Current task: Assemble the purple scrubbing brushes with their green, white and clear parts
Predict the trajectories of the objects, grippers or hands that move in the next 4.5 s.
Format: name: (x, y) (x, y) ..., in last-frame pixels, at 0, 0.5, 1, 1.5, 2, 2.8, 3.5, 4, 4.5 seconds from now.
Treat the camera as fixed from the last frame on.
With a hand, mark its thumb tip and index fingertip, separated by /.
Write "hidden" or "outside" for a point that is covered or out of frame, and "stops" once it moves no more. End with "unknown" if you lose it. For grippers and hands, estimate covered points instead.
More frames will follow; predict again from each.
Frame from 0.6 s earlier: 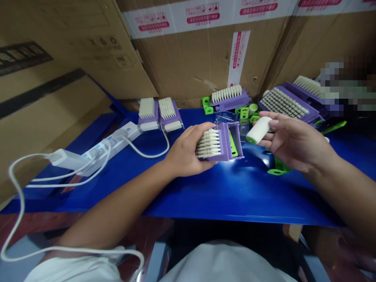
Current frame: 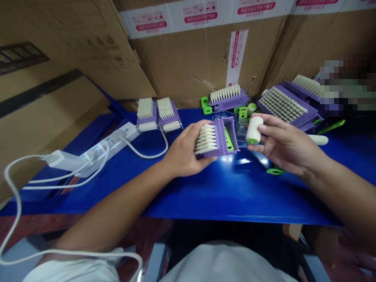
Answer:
purple scrubbing brush with white bristles: (216, 138) (219, 143) (219, 144) (219, 144) (218, 144) (219, 146) stops
white roller with green ends: (254, 130) (252, 132) (250, 136) (250, 138) (248, 140) (247, 144) stops
right hand: (253, 126)/(253, 116) (249, 137)/(251, 117) (248, 141)/(253, 123) (246, 145)/(252, 124) (243, 149)/(251, 126) (243, 154)/(249, 129) (243, 156)/(249, 131) (241, 156)/(249, 131) (243, 147)/(249, 133)

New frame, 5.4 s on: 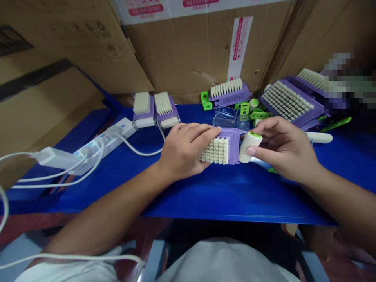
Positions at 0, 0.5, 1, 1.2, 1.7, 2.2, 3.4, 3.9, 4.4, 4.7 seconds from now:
white roller with green ends: (250, 147) (256, 136) (250, 146) (250, 147) (248, 149) (248, 147) stops
right hand: (240, 158)/(254, 137) (250, 136)/(254, 122) (241, 154)/(249, 130) (242, 155)/(251, 134) (239, 156)/(249, 136) (239, 157)/(245, 133) (238, 153)/(234, 139) stops

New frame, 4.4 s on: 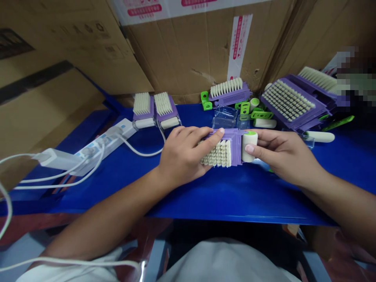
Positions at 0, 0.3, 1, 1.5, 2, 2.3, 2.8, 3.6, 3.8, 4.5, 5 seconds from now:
right hand: (237, 153)/(232, 138) (234, 152)/(230, 139) (236, 148)/(229, 139) (238, 147)/(231, 137) (235, 152)/(232, 139) (237, 157)/(246, 140) (240, 162)/(249, 147) (240, 167)/(243, 149) (242, 160)/(242, 143) (245, 152)/(243, 137) (246, 152)/(251, 131)

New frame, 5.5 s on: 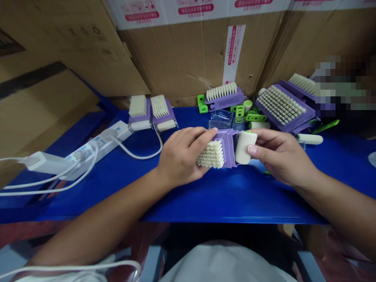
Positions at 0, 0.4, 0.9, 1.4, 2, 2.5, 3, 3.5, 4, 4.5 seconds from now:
right hand: (240, 157)/(242, 137) (246, 145)/(239, 135) (236, 160)/(236, 138) (240, 154)/(239, 137) (243, 145)/(242, 135) (241, 146)/(241, 135) (239, 151)/(239, 138) (236, 156)/(232, 141) (236, 158)/(238, 136) (241, 147)/(237, 137)

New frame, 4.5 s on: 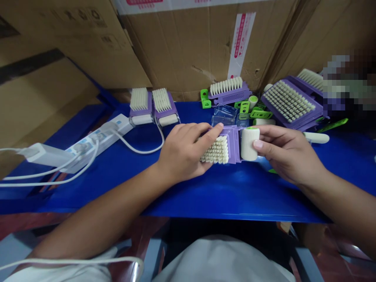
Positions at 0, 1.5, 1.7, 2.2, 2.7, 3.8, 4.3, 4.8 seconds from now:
purple scrubbing brush with white bristles: (222, 146) (222, 146) (222, 146) (223, 148) (224, 151) (224, 149) (228, 154) (220, 147)
white roller with green ends: (250, 144) (251, 142) (250, 144) (251, 146) (251, 150) (251, 149) (262, 174) (261, 157)
left hand: (210, 152)/(220, 126) (209, 152)/(220, 126) (209, 153)/(220, 126) (209, 152)/(222, 129) (210, 156)/(224, 133) (209, 151)/(225, 132) (212, 156)/(239, 156) unknown
right hand: (247, 143)/(243, 133) (248, 140)/(248, 132) (247, 142)/(247, 133) (244, 145)/(243, 136) (241, 153)/(241, 140) (252, 144)/(238, 137) (266, 172)/(223, 141) (254, 141)/(225, 134)

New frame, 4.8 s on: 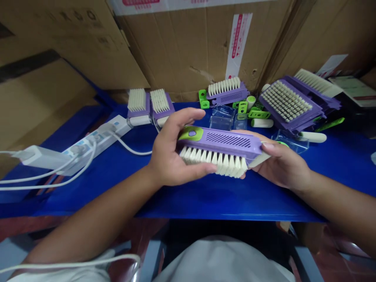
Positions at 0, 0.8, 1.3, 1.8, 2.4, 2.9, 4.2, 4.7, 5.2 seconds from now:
purple scrubbing brush with white bristles: (219, 147) (226, 159) (229, 167) (230, 168) (230, 170) stops
white roller with green ends: (260, 157) (261, 161) (264, 170) (265, 172) (266, 172) (267, 172) (267, 174) stops
right hand: (253, 142)/(224, 135) (235, 174)/(227, 146) (238, 185)/(229, 153) (236, 194)/(228, 156) (244, 195)/(227, 156) (245, 196)/(227, 155) (243, 197)/(227, 156) stops

